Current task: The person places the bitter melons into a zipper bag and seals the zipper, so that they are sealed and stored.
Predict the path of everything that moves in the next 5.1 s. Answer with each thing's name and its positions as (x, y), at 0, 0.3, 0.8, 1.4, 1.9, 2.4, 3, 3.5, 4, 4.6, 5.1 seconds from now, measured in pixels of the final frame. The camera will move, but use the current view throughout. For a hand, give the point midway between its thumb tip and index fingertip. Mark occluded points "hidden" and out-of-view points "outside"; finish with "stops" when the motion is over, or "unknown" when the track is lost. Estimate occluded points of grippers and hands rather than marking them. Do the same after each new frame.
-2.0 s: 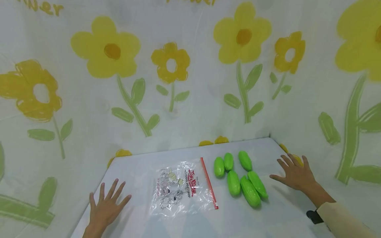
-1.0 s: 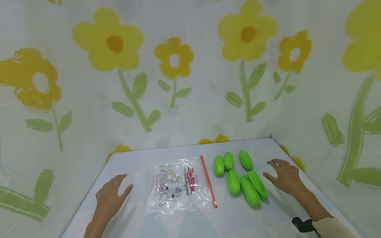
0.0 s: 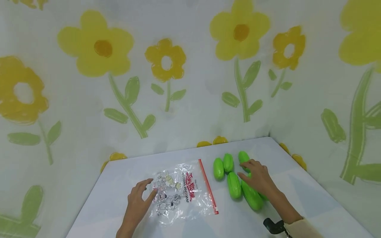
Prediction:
left hand: (153, 185) (159, 184) (169, 182) (171, 184) (173, 186) (175, 187) (178, 187) (193, 185) (203, 183) (204, 183) (199, 185)
right hand: (239, 171) (230, 173) (219, 175) (211, 182) (208, 187) (211, 187) (208, 189) (204, 189) stops

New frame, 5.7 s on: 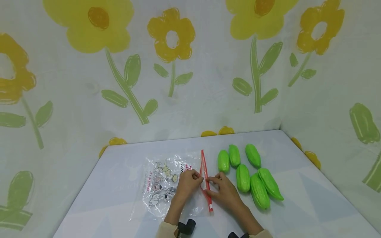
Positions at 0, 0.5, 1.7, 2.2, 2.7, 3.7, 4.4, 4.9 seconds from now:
clear zipper bag with red seal: (176, 185) (174, 184) (171, 182) (168, 184) (166, 185) (163, 185) stops
short green bitter melon: (243, 178) (243, 178) (243, 178) (243, 178) (243, 178) (242, 181) (239, 173) (223, 164)
left hand: (200, 179) (190, 174) (181, 174) (177, 174) (174, 173) stops
right hand: (205, 186) (205, 186) (204, 185) (208, 182) (216, 176) (241, 169) (237, 162) (226, 156)

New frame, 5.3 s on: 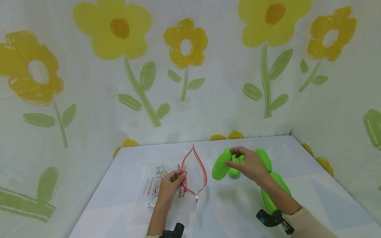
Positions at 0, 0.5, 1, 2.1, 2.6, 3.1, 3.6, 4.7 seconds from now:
short green bitter melon: (221, 165) (208, 163) (198, 165) (198, 177) (196, 181) stops
right hand: (226, 158) (212, 157) (203, 160) (206, 164) (226, 161) (250, 165) (264, 173) (276, 181)

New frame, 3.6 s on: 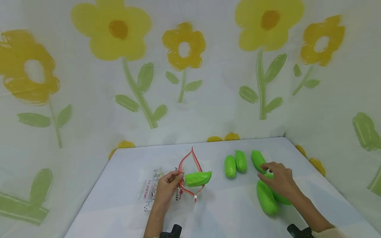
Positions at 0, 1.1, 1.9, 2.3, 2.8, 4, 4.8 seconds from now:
long green bitter melon: (280, 194) (275, 188) (263, 176) (247, 177) (227, 179) (211, 179) (214, 169)
right hand: (260, 173) (272, 181) (259, 171) (244, 173) (223, 176) (207, 176) (218, 164)

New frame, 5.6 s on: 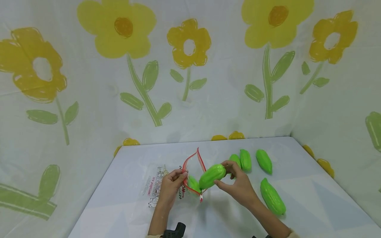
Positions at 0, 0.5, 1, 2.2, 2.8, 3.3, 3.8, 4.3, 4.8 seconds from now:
long green bitter melon: (213, 177) (207, 179) (200, 180) (183, 200) stops
right hand: (217, 174) (210, 178) (204, 180) (195, 189) (223, 178) (256, 176) (264, 179) (264, 184) (263, 180)

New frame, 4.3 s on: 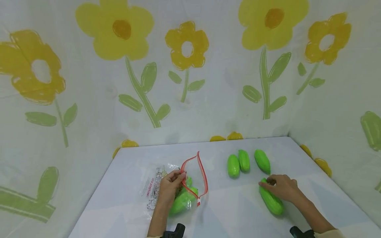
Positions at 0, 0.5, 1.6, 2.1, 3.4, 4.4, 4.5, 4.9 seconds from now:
large ridged green bitter melon: (271, 198) (270, 195) (245, 175) (231, 171) (204, 182) (197, 182) (197, 182) (193, 183)
right hand: (263, 183) (262, 180) (250, 168) (238, 165) (210, 177) (203, 182) (202, 182) (198, 185)

